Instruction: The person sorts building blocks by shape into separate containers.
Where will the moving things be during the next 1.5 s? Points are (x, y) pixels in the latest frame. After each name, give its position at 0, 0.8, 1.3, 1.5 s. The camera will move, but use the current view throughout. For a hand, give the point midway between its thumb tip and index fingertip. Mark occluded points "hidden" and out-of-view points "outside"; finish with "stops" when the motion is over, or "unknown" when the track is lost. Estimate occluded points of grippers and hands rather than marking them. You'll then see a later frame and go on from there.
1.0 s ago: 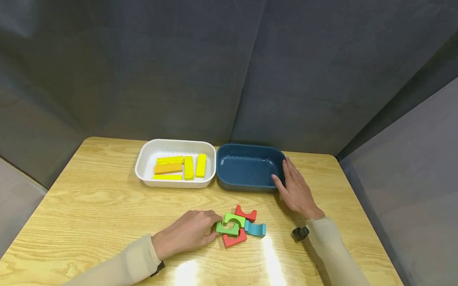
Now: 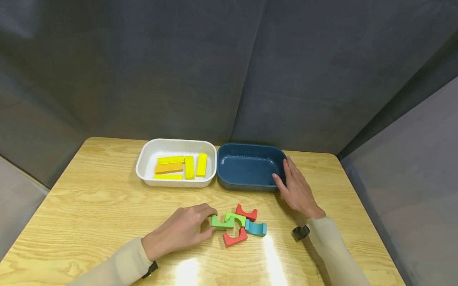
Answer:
green arch block: (223, 224) (231, 203) (241, 180) (243, 173)
left hand: (223, 220) (230, 199) (240, 179) (243, 173)

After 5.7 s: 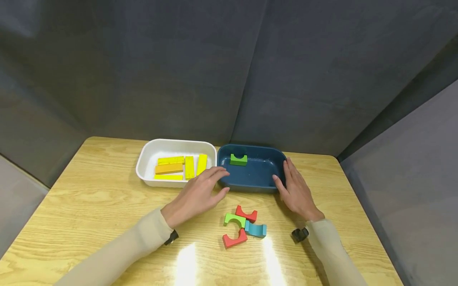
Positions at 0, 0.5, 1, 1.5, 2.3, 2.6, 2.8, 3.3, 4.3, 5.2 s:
left hand: (235, 181) (234, 195) (240, 211) (244, 229) (244, 238) (242, 240) (240, 242) (237, 242) (236, 243) (236, 246)

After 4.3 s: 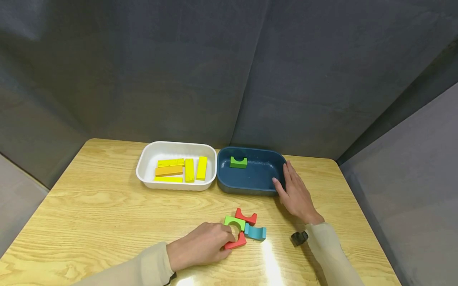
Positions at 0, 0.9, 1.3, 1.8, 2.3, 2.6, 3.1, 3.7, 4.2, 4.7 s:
red arch block: (235, 243) (235, 247) (236, 248) (236, 237) (235, 224) (236, 214) (240, 201) (243, 184) (241, 177) (241, 173)
left hand: (235, 246) (235, 249) (236, 250) (239, 239) (238, 226) (239, 216) (245, 202) (246, 186) (246, 180) (246, 176)

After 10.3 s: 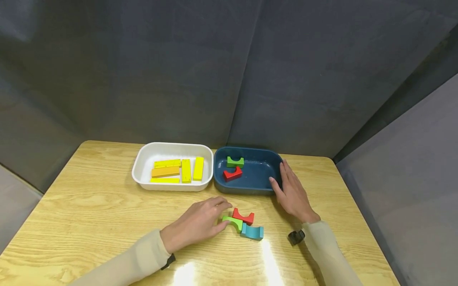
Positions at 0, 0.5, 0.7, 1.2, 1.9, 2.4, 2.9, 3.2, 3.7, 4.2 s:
left hand: (237, 213) (236, 213) (236, 214) (237, 217) (237, 221) (236, 223) (236, 223) (235, 224) (234, 226) (231, 228)

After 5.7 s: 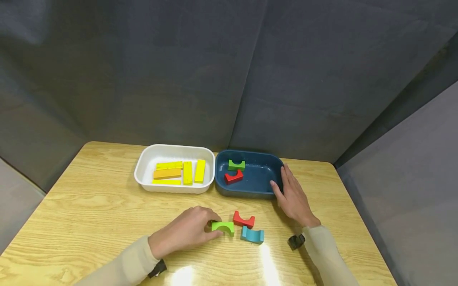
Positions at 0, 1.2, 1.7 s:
lime green arch block: (223, 226) (241, 189) (250, 172)
left hand: (229, 228) (247, 191) (254, 174)

